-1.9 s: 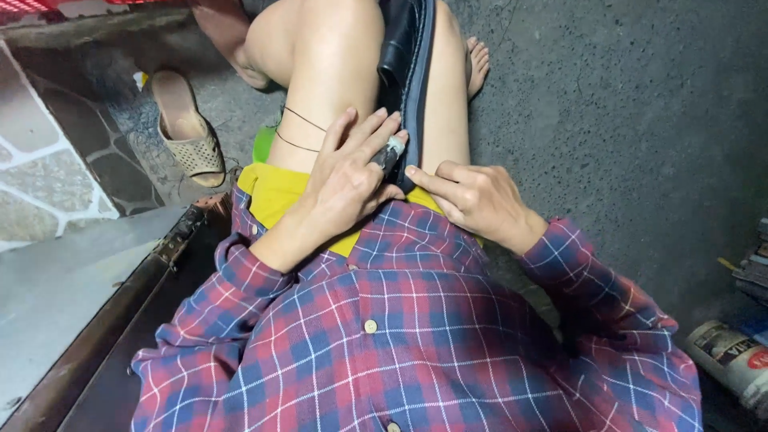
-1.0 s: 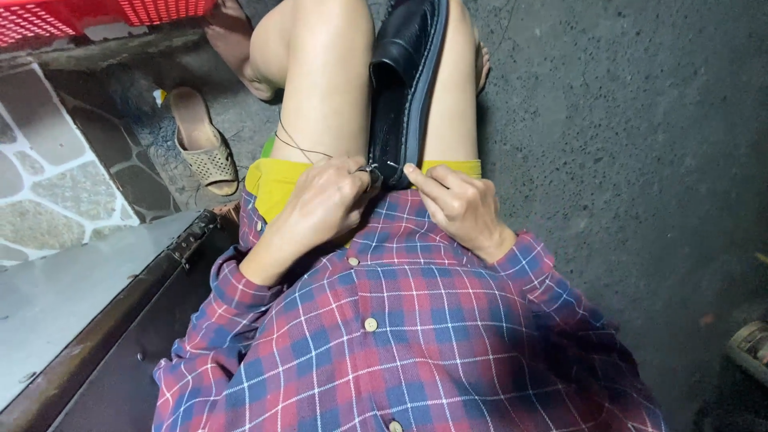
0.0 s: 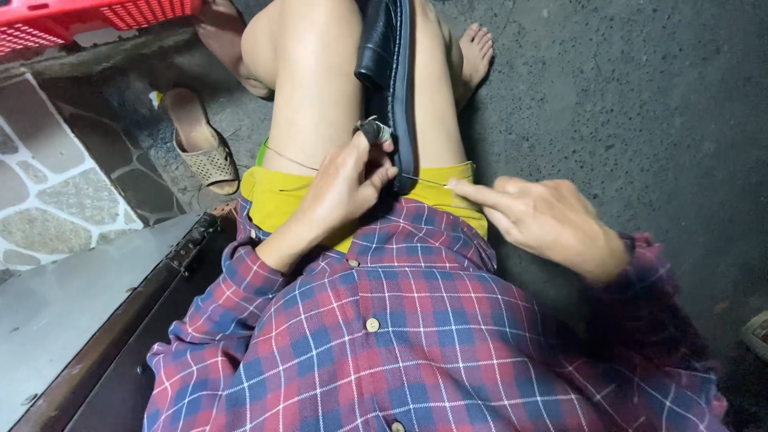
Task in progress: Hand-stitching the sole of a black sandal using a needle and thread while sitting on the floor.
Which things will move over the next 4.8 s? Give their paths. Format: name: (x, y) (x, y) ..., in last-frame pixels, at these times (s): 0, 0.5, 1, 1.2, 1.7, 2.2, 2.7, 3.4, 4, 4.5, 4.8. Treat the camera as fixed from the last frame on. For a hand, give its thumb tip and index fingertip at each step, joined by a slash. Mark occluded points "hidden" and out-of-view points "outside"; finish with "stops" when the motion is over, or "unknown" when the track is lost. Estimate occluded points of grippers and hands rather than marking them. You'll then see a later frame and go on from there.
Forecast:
black leather sandal: (391, 82) (398, 81) (397, 85) (395, 86) (393, 91) (394, 84) (401, 102) (404, 84) (390, 87) (390, 76) (388, 73)
wooden-handled stitching awl: (454, 187) (451, 194) (438, 212) (420, 198) (639, 145) (446, 170) (440, 169) (449, 179) (430, 179) (426, 175) (431, 168)
black thread: (300, 163) (310, 165) (307, 171) (299, 170) (443, 173) (407, 178) (398, 158) (402, 174) (326, 162) (286, 139) (283, 139)
left hand: (389, 172)/(386, 151) (375, 199)/(367, 195) (398, 192)/(387, 194) (381, 183)/(381, 188) (370, 173)/(377, 158) (393, 195)/(390, 182) (409, 56)/(407, 76) (383, 95)/(395, 110) (294, 133)/(266, 88) (399, 189)/(392, 131) (402, 189)/(397, 134)
right hand: (490, 207)/(452, 189) (420, 198)/(421, 193) (409, 212)/(405, 203) (427, 205)/(411, 193) (689, 110)/(676, 84) (422, 180)/(420, 173) (406, 177)/(408, 184) (413, 191)/(412, 188) (435, 190)/(408, 168) (442, 183)/(405, 162) (448, 181)/(409, 166)

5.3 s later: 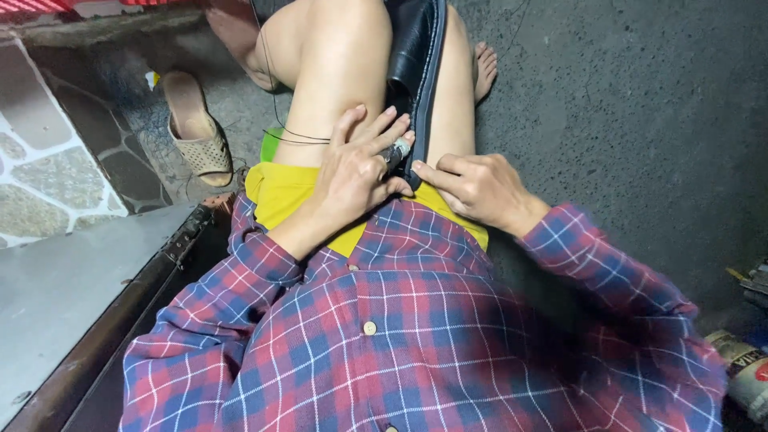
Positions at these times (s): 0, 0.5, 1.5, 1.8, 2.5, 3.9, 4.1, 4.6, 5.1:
black leather sandal: (415, 82) (418, 93) (409, 93) (411, 88) (415, 98) (421, 84) (432, 85) (422, 86) (417, 93)
wooden-handled stitching awl: (432, 179) (432, 201) (450, 199) (479, 208) (447, 224) (453, 189) (450, 188) (467, 194) (448, 190)
black thread: (298, 139) (296, 151) (299, 163) (306, 161) (312, 176) (309, 125) (317, 107) (332, 120) (330, 154)
left hand: (412, 194)/(413, 137) (368, 206)/(363, 209) (396, 192)/(400, 171) (385, 190)/(377, 192) (405, 203)/(388, 207) (395, 120)/(398, 140) (434, 69)/(431, 90) (420, 201)/(420, 207) (259, 89)/(261, 73)
right hand: (435, 183)/(419, 175) (430, 210)/(412, 197) (476, 216)/(441, 192) (466, 220)/(451, 194) (430, 222)/(425, 207) (425, 200)/(424, 199) (423, 198)/(421, 195) (439, 206)/(436, 197) (456, 196)/(427, 172)

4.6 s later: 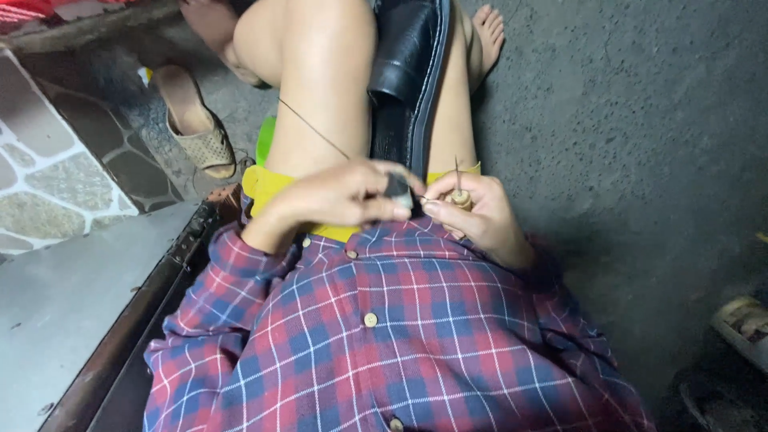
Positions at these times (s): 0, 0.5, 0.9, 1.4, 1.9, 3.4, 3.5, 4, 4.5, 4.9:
wooden-handled stitching awl: (460, 196) (440, 193) (439, 190) (442, 187) (432, 182) (469, 190) (463, 192) (461, 203) (438, 204) (429, 205)
black thread: (314, 130) (317, 162) (293, 152) (295, 151) (289, 155) (294, 180) (294, 180) (303, 184) stops
left hand: (408, 212)/(409, 215) (237, 104)/(236, 88) (399, 204)/(397, 143) (407, 201)/(404, 143) (407, 199)/(399, 146) (396, 189)/(392, 165) (397, 174)/(389, 158) (395, 203)/(394, 203) (394, 202)/(393, 202) (390, 196)/(389, 195)
right hand: (432, 209)/(428, 200) (449, 198)/(418, 176) (449, 193)/(417, 177) (451, 200)/(418, 178) (434, 192)/(408, 179) (500, 204)/(464, 187) (497, 204)/(459, 187) (426, 205)/(429, 201) (435, 211)/(430, 200) (434, 211)/(419, 204)

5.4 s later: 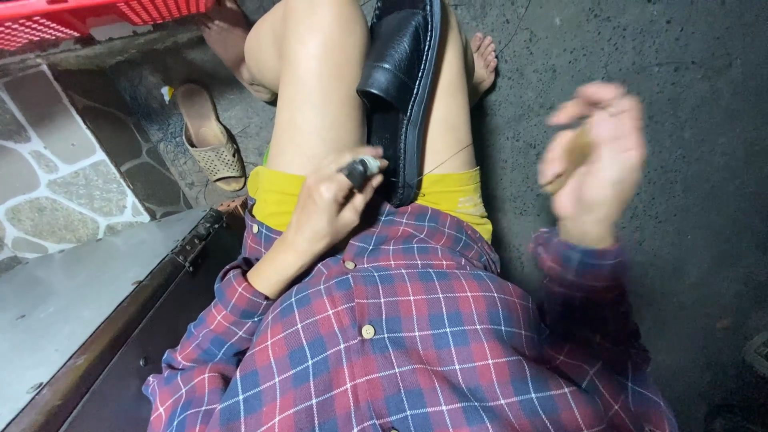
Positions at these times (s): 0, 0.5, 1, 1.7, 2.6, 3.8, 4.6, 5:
black leather sandal: (400, 94) (401, 89) (414, 79) (396, 85) stops
wooden-handled stitching awl: (576, 151) (439, 182) (441, 174) (454, 164) (436, 177) stops
black thread: (449, 158) (444, 109) (445, 92) (333, 138) (292, 142) (287, 148) (288, 171) (288, 162)
left hand: (378, 179)/(382, 164) (386, 195)/(385, 193) (407, 68)/(406, 82) (270, 93)/(289, 117) (401, 202)/(399, 136) (354, 196)/(354, 193) (385, 172)/(388, 165) (388, 185)/(389, 157)
right hand: (622, 98)/(583, 95) (420, 187)/(420, 182) (412, 182)/(409, 179) (458, 177)/(437, 150) (445, 190)/(410, 170) (429, 188)/(408, 176) (429, 186)/(411, 173) (446, 186)/(419, 173)

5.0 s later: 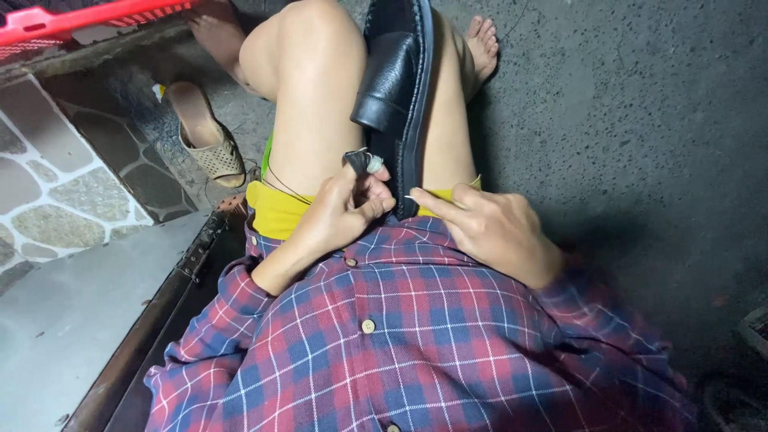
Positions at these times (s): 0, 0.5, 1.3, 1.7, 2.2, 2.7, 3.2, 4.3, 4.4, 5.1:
black leather sandal: (396, 106) (395, 104) (395, 106) (398, 108) (394, 110) (389, 112) (384, 108) (352, 100) (349, 99) (343, 103)
wooden-handled stitching awl: (430, 202) (461, 203) (435, 214) hidden hidden hidden (424, 196) (385, 196) (382, 192) (369, 196)
black thread: (286, 188) (288, 194) (292, 199) (432, 218) (501, 249) (456, 245) (313, 173) (258, 182) (256, 182) (251, 180)
left hand: (387, 205)/(387, 177) (385, 196)/(386, 176) (402, 217)/(392, 184) (397, 210)/(387, 208) (410, 221)/(392, 213) (395, 216)/(391, 216) (181, 141)/(189, 148) (353, 211)/(322, 197) (351, 212)/(320, 203) (349, 213)/(319, 204)
right hand: (445, 210)/(418, 198) (454, 212)/(436, 210) (418, 214)/(405, 205) (472, 245)/(453, 261) (636, 334)/(593, 313) unknown

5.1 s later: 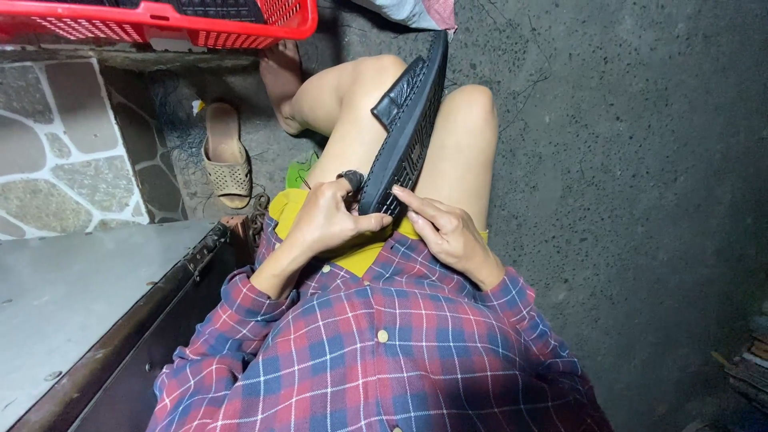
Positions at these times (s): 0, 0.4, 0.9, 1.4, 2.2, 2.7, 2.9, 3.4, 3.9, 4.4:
black leather sandal: (407, 130) (406, 130) (406, 132) (403, 131) (409, 130) (407, 126) (405, 127) (404, 128) (407, 136) (432, 155)
wooden-handled stitching awl: (413, 206) (413, 207) (414, 207) (415, 207) (416, 211) (410, 207) (409, 207) (416, 205) (424, 210) (434, 231)
black thread: (305, 178) (303, 179) (303, 178) (304, 182) (301, 189) (299, 187) (298, 190) (298, 191) (293, 193) (370, 234)
left hand: (385, 223)/(357, 212) (386, 224)/(357, 212) (386, 223)/(356, 212) (387, 225)/(358, 215) (393, 237)/(360, 228) (388, 233)/(359, 227) (388, 233)/(358, 228) (389, 232)/(358, 229) (383, 231)/(359, 219) (341, 241)/(341, 245)
right hand: (409, 213)/(390, 186) (411, 214)/(389, 184) (421, 217)/(394, 189) (421, 220)/(396, 192) (416, 215)/(399, 199) (398, 208)/(387, 192) (397, 207)/(386, 195) (396, 208)/(391, 194) (399, 207)/(399, 197) (414, 224)/(418, 214)

